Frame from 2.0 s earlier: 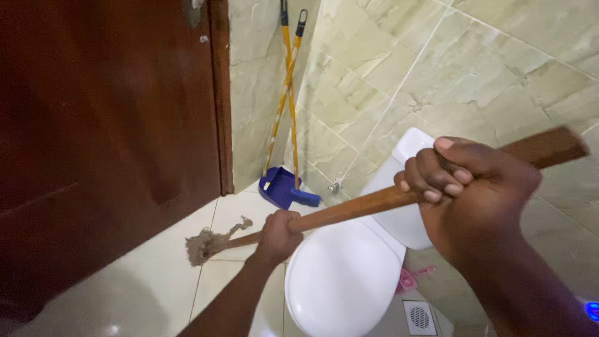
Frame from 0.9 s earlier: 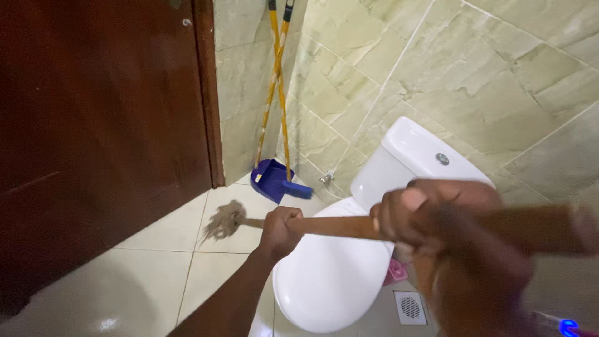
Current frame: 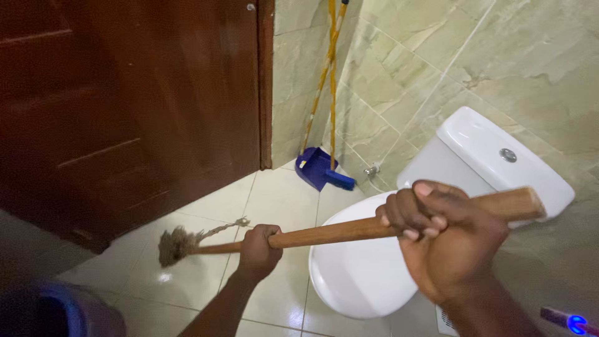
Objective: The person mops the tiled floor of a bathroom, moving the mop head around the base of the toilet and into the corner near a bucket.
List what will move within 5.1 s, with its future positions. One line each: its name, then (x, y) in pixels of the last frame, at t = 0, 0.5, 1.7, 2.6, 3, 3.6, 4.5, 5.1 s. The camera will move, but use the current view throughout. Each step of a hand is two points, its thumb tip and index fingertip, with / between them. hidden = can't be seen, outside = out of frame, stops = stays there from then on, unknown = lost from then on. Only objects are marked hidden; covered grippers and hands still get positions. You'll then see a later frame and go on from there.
wooden-handled string mop: (304, 237) (283, 232) (249, 272) (288, 287) outside outside outside outside
left hand: (277, 241)/(281, 240) (267, 236)/(269, 241) (243, 266)/(243, 275) (269, 282)/(272, 288) outside outside outside outside
right hand: (434, 186)/(445, 222) (406, 145)/(435, 195) (346, 182)/(384, 222) (420, 225)/(446, 263) outside unknown

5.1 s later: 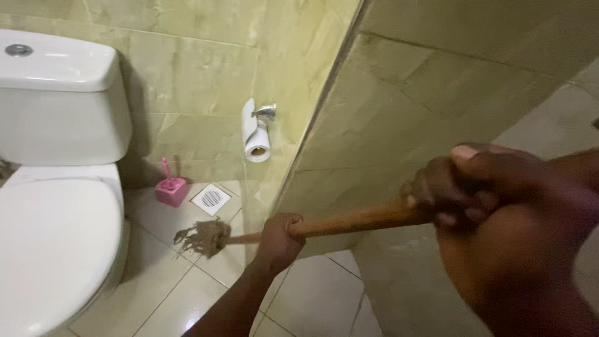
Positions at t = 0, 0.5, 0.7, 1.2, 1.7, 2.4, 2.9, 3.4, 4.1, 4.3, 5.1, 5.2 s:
wooden-handled string mop: (323, 226) (328, 253) (328, 242) (313, 220) (280, 290) outside outside outside outside outside hidden hidden
left hand: (302, 232)/(297, 235) (298, 267)/(298, 270) (294, 258)/(296, 248) (294, 220)/(288, 221) (278, 280)/(264, 282) outside outside outside outside outside outside outside
right hand: (472, 143)/(495, 198) (514, 162)/(541, 208) (501, 151)/(529, 199) (383, 206)/(376, 241) (449, 331)/outside unknown

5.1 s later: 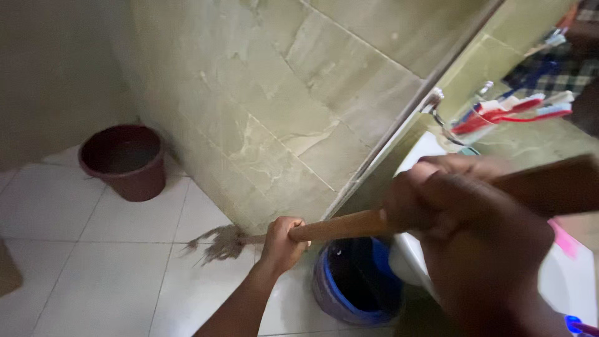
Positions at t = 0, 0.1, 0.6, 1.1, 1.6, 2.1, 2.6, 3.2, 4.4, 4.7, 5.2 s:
wooden-handled string mop: (323, 229) (333, 227) (288, 243) (275, 276) (335, 254) (305, 275) (284, 303) (313, 269) outside outside outside
left hand: (308, 237)/(304, 240) (318, 241)/(311, 240) (266, 260)/(266, 253) (252, 288)/(250, 295) (312, 260)/(305, 258) (280, 283)/(274, 280) (261, 304)/(257, 312) (299, 275)/(293, 271) outside outside outside
right hand: (439, 170)/(462, 216) (463, 167)/(486, 208) (405, 169)/(421, 198) (380, 185)/(403, 212) (497, 212)/(507, 252) (445, 217)/(464, 251) (413, 215)/(438, 255) (451, 215)/(461, 254) (398, 227)/(442, 251) outside unknown

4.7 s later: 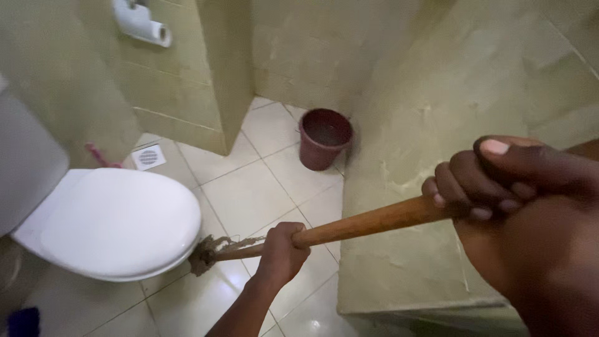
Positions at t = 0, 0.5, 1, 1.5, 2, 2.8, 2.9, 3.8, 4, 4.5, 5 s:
wooden-handled string mop: (326, 233) (203, 285) outside (38, 299) (16, 296) (35, 192) (46, 196) (111, 264) (128, 239) (133, 269) (133, 248)
left hand: (305, 243)/(303, 244) (216, 285)/(212, 286) (125, 322)/(126, 330) (93, 268)/(94, 281) (88, 272)/(96, 283) (92, 211)/(99, 220) (107, 213)/(110, 224) (130, 276)/(127, 282) (148, 248)/(147, 256) (163, 273)/(149, 270) (155, 246)/(162, 253)
right hand: (498, 141)/(525, 188) (308, 180)/(332, 216) (104, 212)/(149, 235) outside outside outside outside (126, 116)/(171, 144) (105, 105)/(160, 136) (126, 90)/(180, 120) (93, 30)/(170, 70)

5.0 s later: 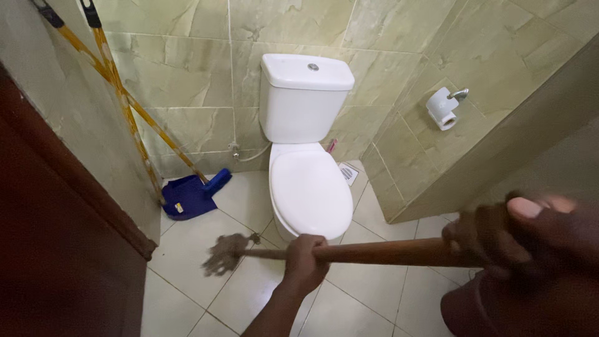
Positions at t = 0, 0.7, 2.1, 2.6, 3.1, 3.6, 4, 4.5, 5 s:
wooden-handled string mop: (346, 254) (307, 264) (329, 258) (337, 261) (315, 254) (344, 253) (363, 246) (341, 285) (375, 244)
left hand: (326, 252)/(325, 261) (281, 266)/(279, 267) (307, 271)/(306, 271) (313, 258)/(313, 263) (293, 260)/(294, 260) (325, 252)/(321, 262) (334, 258)/(336, 262) (314, 288)/(313, 293) (349, 257)/(349, 256)
right hand: (523, 190)/(538, 236) (463, 226)/(475, 262) (501, 197)/(518, 233) (506, 217)/(517, 259) (471, 197)/(480, 233) (523, 180)/(542, 222) (531, 191)/(548, 233) (523, 232)/(538, 270) (542, 187)/(550, 214)

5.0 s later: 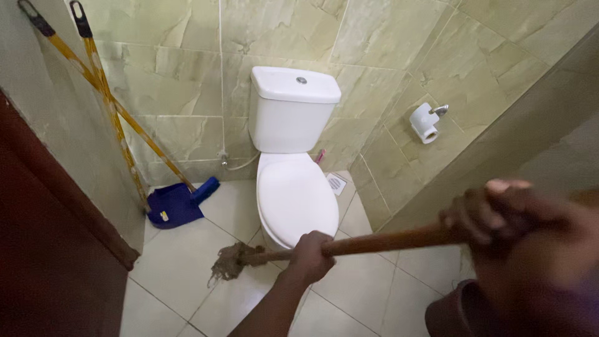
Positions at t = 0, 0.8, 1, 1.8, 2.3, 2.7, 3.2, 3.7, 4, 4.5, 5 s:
wooden-handled string mop: (354, 245) (299, 255) (286, 234) (302, 243) (323, 225) (321, 222) (330, 217) (305, 227) (302, 226) (304, 205) (320, 212)
left hand: (332, 259)/(331, 258) (277, 270)/(280, 258) (267, 238)/(268, 245) (282, 252)/(288, 254) (311, 231)/(302, 235) (305, 232)/(302, 236) (310, 226)/(307, 230) (286, 241)/(284, 247) (284, 233)/(281, 241) (291, 201)/(287, 207) (308, 230)/(304, 236)
right hand: (505, 184)/(512, 210) (437, 177)/(455, 207) (399, 176)/(406, 208) (443, 155)/(461, 182) (431, 181)/(443, 213) (451, 176)/(464, 208) (495, 147)/(511, 184) (451, 153)/(467, 190) (420, 144)/(420, 174) (350, 168)/(351, 199) (452, 116)/(471, 144)

